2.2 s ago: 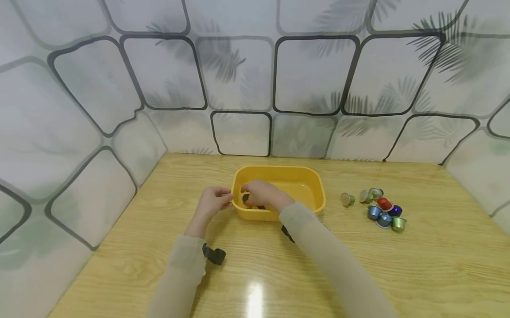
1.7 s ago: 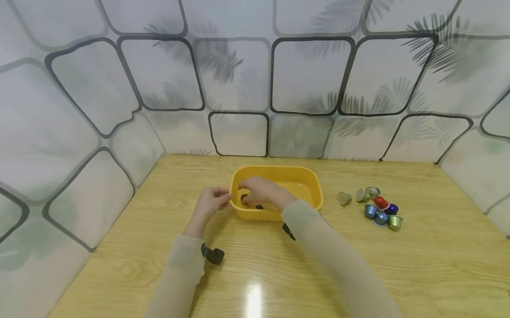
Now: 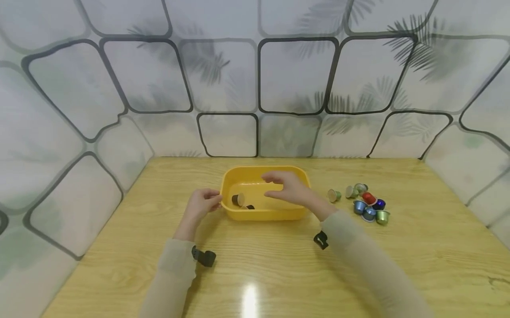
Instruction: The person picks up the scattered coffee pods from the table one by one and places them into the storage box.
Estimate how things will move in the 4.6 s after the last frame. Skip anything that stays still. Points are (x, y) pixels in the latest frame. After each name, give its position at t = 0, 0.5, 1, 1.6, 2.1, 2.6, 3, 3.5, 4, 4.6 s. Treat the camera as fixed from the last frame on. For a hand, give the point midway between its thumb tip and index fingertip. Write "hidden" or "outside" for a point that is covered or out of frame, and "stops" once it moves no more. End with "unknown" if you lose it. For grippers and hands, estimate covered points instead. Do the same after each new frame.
right hand: (263, 186) (283, 185) (301, 187) (328, 191) (335, 193) (348, 196) (359, 201) (363, 206) (366, 211) (365, 215)

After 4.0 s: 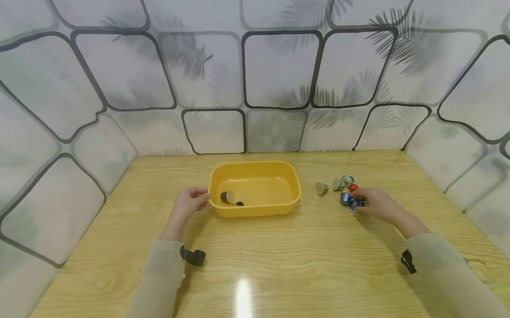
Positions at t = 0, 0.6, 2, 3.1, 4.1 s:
light blue coffee pod: (355, 205) (355, 206) (357, 190) (318, 180) (273, 181)
right hand: (352, 202) (351, 207) (356, 190) (316, 180) (272, 182)

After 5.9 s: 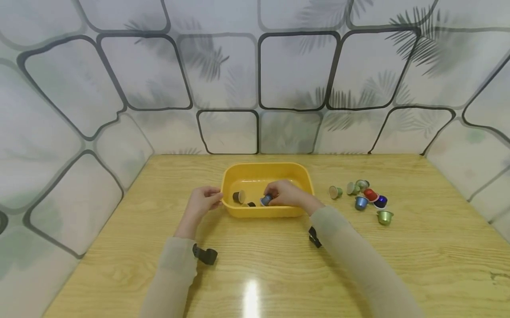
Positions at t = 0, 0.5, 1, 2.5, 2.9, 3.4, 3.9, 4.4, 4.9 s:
right hand: (266, 201) (270, 200) (271, 200) (272, 200) (271, 197) (273, 189) (284, 189) (305, 191) (325, 193)

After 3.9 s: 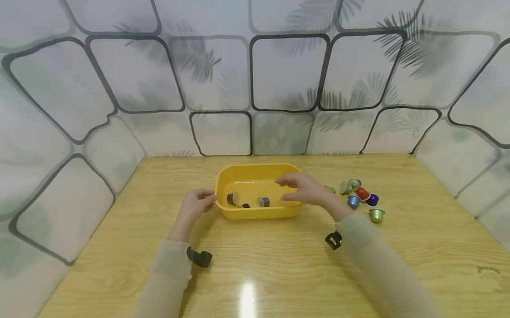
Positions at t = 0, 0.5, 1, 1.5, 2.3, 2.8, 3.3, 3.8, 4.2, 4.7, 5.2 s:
right hand: (278, 190) (299, 191) (319, 193) (339, 195) (350, 199) (350, 199) (348, 201) (347, 203) (347, 204) (346, 201) (346, 194)

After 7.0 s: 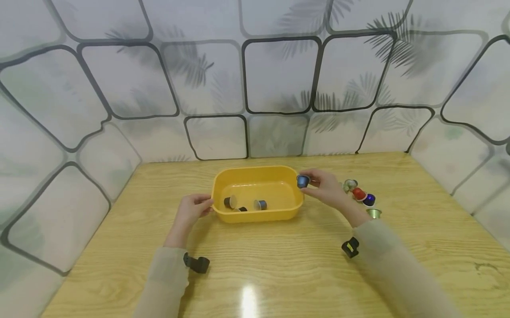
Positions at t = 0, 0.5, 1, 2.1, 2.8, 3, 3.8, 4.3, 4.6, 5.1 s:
light blue coffee pod: (303, 181) (286, 183) (281, 189) (276, 197) (275, 199) (275, 200) (274, 201) (274, 201) (274, 202) (278, 202)
right hand: (299, 182) (283, 185) (277, 191) (272, 198) (270, 202) (270, 202) (269, 202) (269, 203) (269, 203) (270, 198)

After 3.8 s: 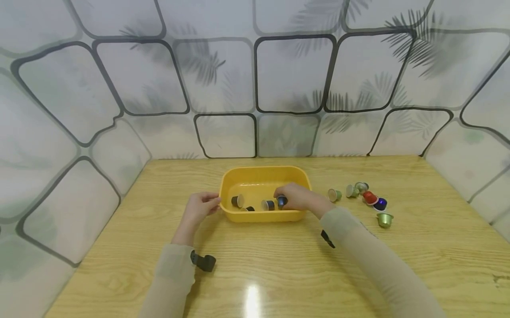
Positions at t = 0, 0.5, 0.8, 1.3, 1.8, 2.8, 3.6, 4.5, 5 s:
light blue coffee pod: (282, 201) (282, 202) (282, 202) (286, 203) (297, 207) stops
right hand: (277, 202) (277, 203) (277, 204) (278, 198) (281, 193) (286, 201) (289, 192) (329, 195) (354, 197)

